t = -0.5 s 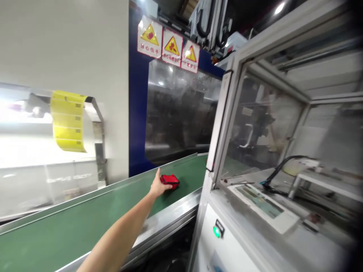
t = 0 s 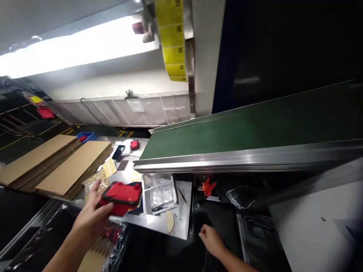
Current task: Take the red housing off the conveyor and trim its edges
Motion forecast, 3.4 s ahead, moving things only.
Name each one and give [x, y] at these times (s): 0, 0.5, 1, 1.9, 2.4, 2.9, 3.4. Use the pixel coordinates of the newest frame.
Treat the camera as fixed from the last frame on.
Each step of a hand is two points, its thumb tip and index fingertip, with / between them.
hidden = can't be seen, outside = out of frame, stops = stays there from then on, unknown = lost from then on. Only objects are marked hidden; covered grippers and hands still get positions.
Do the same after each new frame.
red housing with black trim: [121, 198] outside outside outside outside outside outside
flat beige rounded pad: [170, 221] [155, 224] outside hidden [114, 237] [60, 260] hidden
left hand: [112, 199]/[101, 179] [46, 262]/[67, 244] outside/[67, 264] outside/[57, 271] outside outside outside/[38, 269]
right hand: [202, 232]/[201, 235] [164, 230]/[163, 220] outside outside [155, 222]/[155, 226] unknown

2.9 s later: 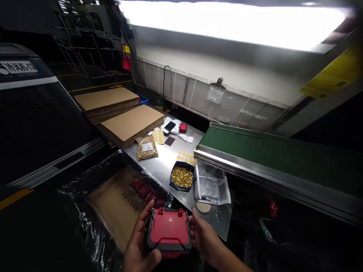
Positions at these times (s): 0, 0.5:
red housing with black trim: [169, 231] [201, 227]
left hand: [161, 247]/[151, 204] [201, 253]/[182, 204]

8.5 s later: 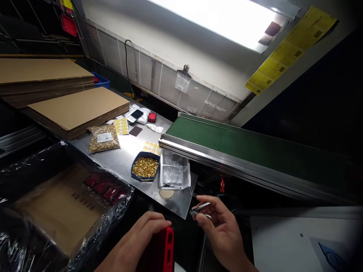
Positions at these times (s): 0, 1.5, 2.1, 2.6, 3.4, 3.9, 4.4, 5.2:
red housing with black trim: [161, 250] [144, 253] [152, 243] [149, 248] [152, 255] [153, 246] [171, 237] [167, 231]
small metal clippers: [200, 209] [189, 209] [156, 219] [150, 222] [153, 225] [159, 268] [182, 206] [188, 208]
left hand: [164, 265]/[172, 228] [143, 225]/[156, 233] [139, 206]/[157, 204] [137, 208]/[156, 205] [147, 209]/[156, 232] [146, 206]/[168, 216] [158, 225]/[163, 211] [167, 241]/[153, 219]
right hand: [197, 215]/[197, 200] [187, 212]/[188, 213] [158, 227]/[157, 221] [151, 230]/[150, 227] [158, 229]/[151, 222] [161, 262]/[158, 255] [187, 201]/[179, 208] [193, 200]/[183, 208]

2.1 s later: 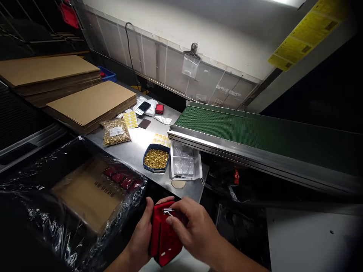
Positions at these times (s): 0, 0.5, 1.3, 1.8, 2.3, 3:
red housing with black trim: [166, 233] [164, 238] [168, 246] [168, 237] [186, 231] [181, 224]
small metal clippers: [169, 212] [163, 214] [166, 218] [175, 262] [196, 199] [202, 202]
left hand: [152, 198]/[169, 195] [150, 199]/[168, 196] [159, 202]/[170, 224] [159, 198]/[182, 209] [172, 220]/[177, 205] [182, 236]/[166, 211]
right hand: [172, 219]/[170, 214] [165, 222]/[164, 219] [172, 222]/[164, 215] [177, 256]/[173, 250] [202, 195]/[193, 201] [207, 194]/[196, 201]

